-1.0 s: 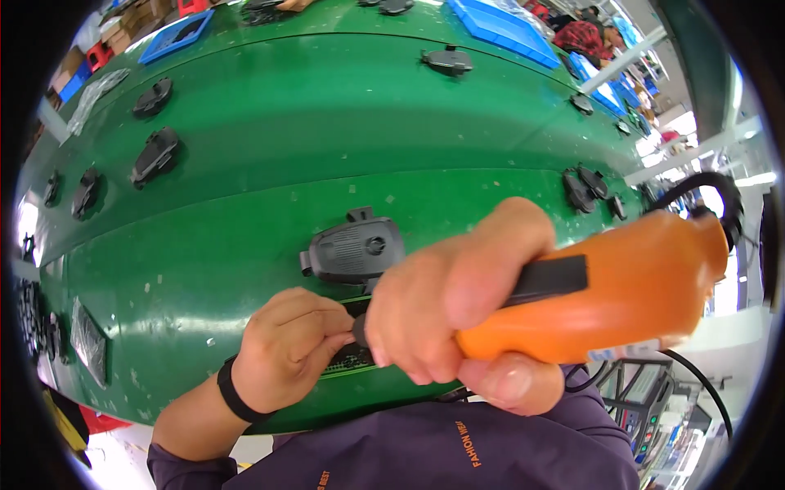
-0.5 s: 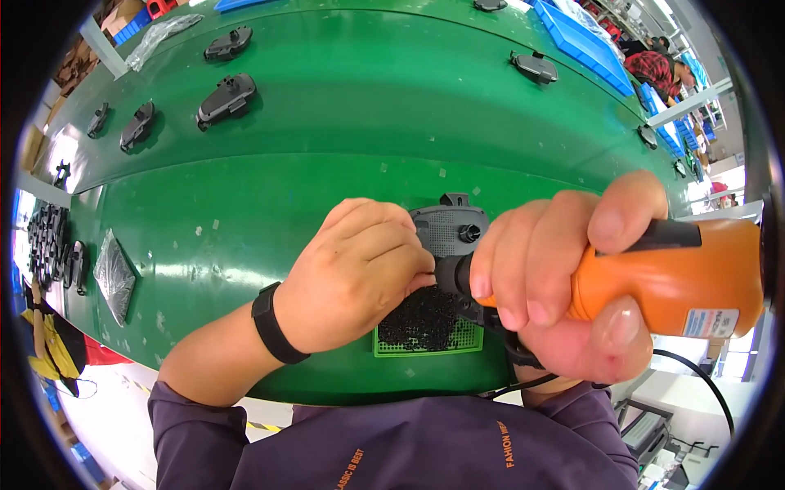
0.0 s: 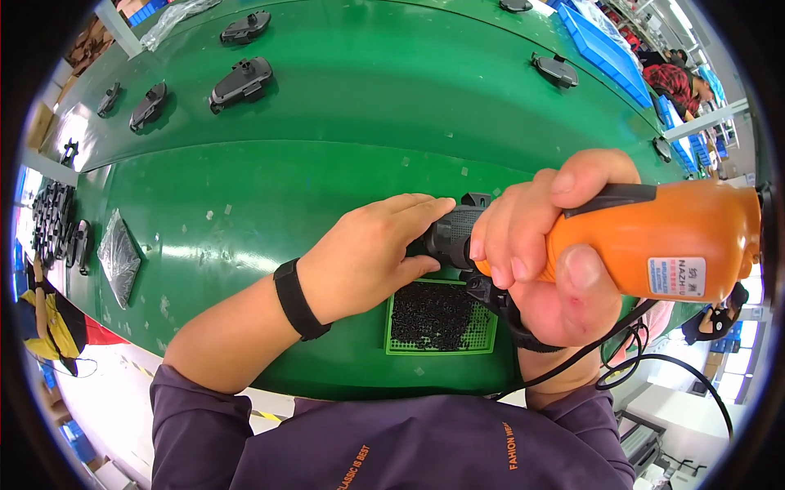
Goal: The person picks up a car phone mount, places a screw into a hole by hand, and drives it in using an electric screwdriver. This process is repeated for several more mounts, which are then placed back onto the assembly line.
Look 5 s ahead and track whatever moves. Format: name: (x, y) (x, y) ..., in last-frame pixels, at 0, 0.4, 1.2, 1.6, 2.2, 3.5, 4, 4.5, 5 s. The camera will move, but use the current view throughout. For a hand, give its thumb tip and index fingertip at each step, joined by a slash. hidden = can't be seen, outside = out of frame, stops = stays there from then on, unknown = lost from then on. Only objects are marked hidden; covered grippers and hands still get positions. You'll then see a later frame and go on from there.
orange electric screwdriver: (613, 240) (599, 237) (670, 288) (656, 321) (662, 347) (629, 365) (637, 361) (642, 271) (617, 251)
dark gray car phone mount: (456, 230) (458, 232) (486, 247) (487, 250) (487, 250) (487, 250) (487, 250) (490, 247) (494, 240)
left hand: (432, 267)/(446, 202) (433, 262)/(454, 208) (430, 261)/(456, 218) (411, 331)/(428, 313) (433, 332)/(433, 321) (457, 335)/(502, 298) (455, 332)/(506, 299) (460, 281)/(490, 206) (467, 271)/(489, 213)
right hand: (580, 256)/(561, 170) (542, 252)/(536, 182) (681, 322)/(677, 237) (671, 343)/(667, 275) (658, 383)/(661, 319) (631, 410)/(637, 333) (639, 411)/(648, 333) (647, 287)/(628, 210) (609, 267)/(587, 193)

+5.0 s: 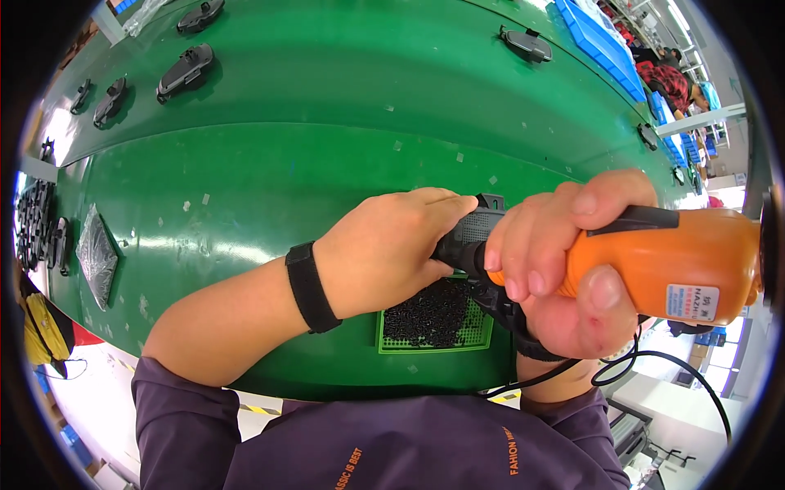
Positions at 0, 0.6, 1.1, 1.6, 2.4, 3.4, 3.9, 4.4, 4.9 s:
orange electric screwdriver: (619, 260) (617, 241) (687, 321) (682, 316) (697, 317) (715, 319) (678, 277) (661, 281) (716, 288)
left hand: (442, 264)/(467, 200) (453, 261)/(473, 204) (434, 258)/(465, 212) (416, 324)/(429, 309) (493, 301)/(501, 275) (490, 284)/(509, 267) (440, 269)/(475, 224) (442, 265)/(477, 228) (459, 282)/(498, 239)
right hand: (609, 281)/(585, 186) (583, 273)/(561, 205) (691, 344)/(692, 271) (660, 330)/(658, 265) (706, 349)/(707, 272) (704, 375)/(717, 292) (657, 291)/(639, 226) (637, 295)/(626, 254) (713, 308)/(699, 240)

